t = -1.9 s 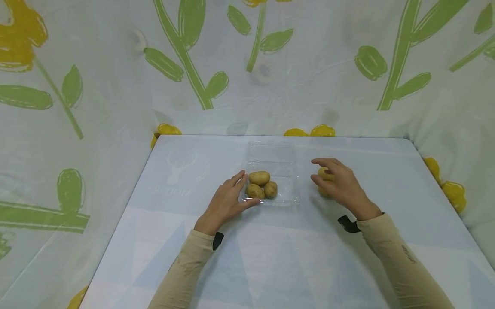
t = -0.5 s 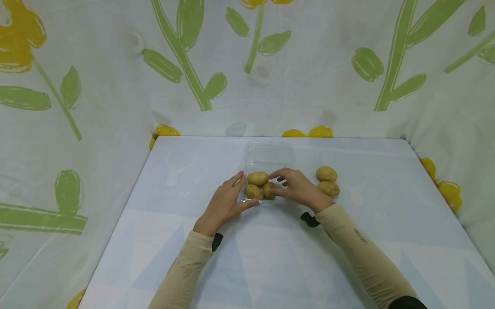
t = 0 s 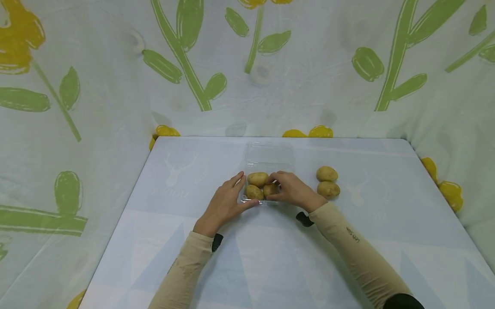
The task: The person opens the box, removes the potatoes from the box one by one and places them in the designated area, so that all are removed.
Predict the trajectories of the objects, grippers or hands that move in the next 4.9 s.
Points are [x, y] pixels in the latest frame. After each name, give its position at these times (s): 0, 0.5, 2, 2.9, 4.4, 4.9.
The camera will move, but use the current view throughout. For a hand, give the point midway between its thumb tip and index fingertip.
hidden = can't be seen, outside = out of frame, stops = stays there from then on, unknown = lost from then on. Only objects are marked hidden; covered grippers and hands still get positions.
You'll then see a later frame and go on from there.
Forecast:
small round potato: [270, 191] [271, 191] [279, 181] [323, 175] [331, 204] [330, 205]
right hand: [266, 192] [266, 193] [274, 184] [321, 178] [327, 208] [329, 208]

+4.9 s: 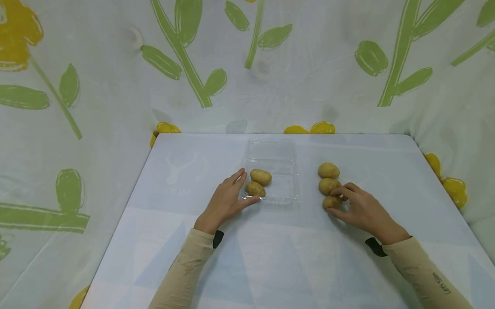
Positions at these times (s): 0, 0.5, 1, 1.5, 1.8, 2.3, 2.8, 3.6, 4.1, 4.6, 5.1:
right hand: [331, 205] [331, 204] [331, 204] [330, 195] [325, 187] [314, 180] [309, 173] [283, 165] [268, 168] [259, 181] [255, 185]

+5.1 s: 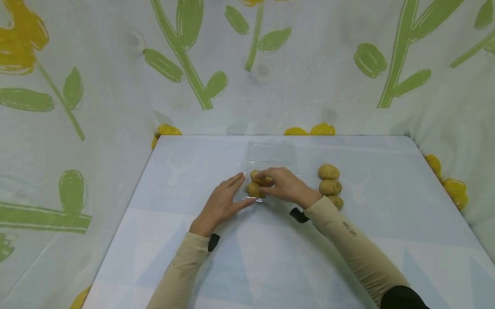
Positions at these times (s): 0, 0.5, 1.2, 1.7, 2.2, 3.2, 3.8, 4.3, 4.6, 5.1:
oval brownish potato: [256, 190] [256, 189] [257, 188] [259, 187] [261, 179] [323, 172] [348, 186] [355, 197] stops
right hand: [255, 186] [250, 191] [249, 192] [251, 189] [255, 181] [319, 175] [344, 190] [350, 198] stops

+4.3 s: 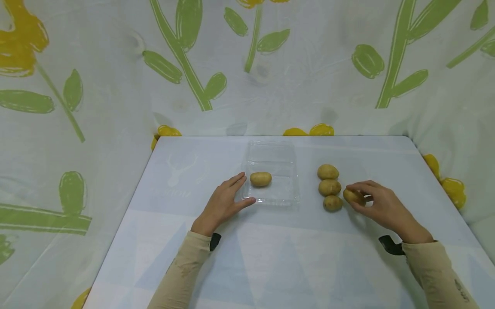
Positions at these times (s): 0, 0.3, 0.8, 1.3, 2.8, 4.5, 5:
right hand: [349, 198] [349, 200] [347, 199] [345, 189] [292, 172] [253, 180] [256, 187]

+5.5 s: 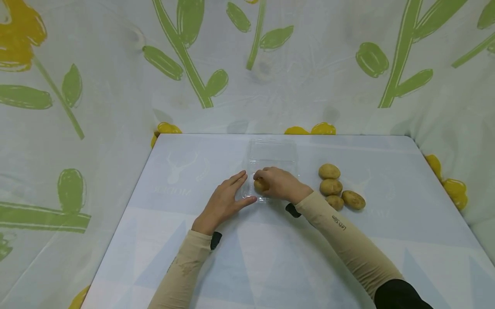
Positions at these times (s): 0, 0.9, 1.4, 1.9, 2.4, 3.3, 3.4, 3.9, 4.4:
oblong yellow potato: [262, 185] [273, 182] [280, 182] [282, 183] [282, 183] [296, 172] [301, 171] [328, 170] [350, 178]
right hand: [257, 187] [267, 184] [273, 185] [276, 185] [274, 184] [289, 174] [294, 173] [322, 172] [344, 178]

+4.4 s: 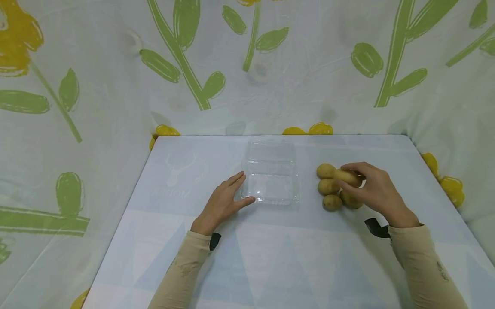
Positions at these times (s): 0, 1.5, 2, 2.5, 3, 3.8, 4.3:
oblong yellow potato: [346, 177] [373, 196] [372, 198] [371, 202] stops
right hand: [341, 177] [366, 196] [365, 195] [366, 195] [366, 193] [364, 174] [361, 170]

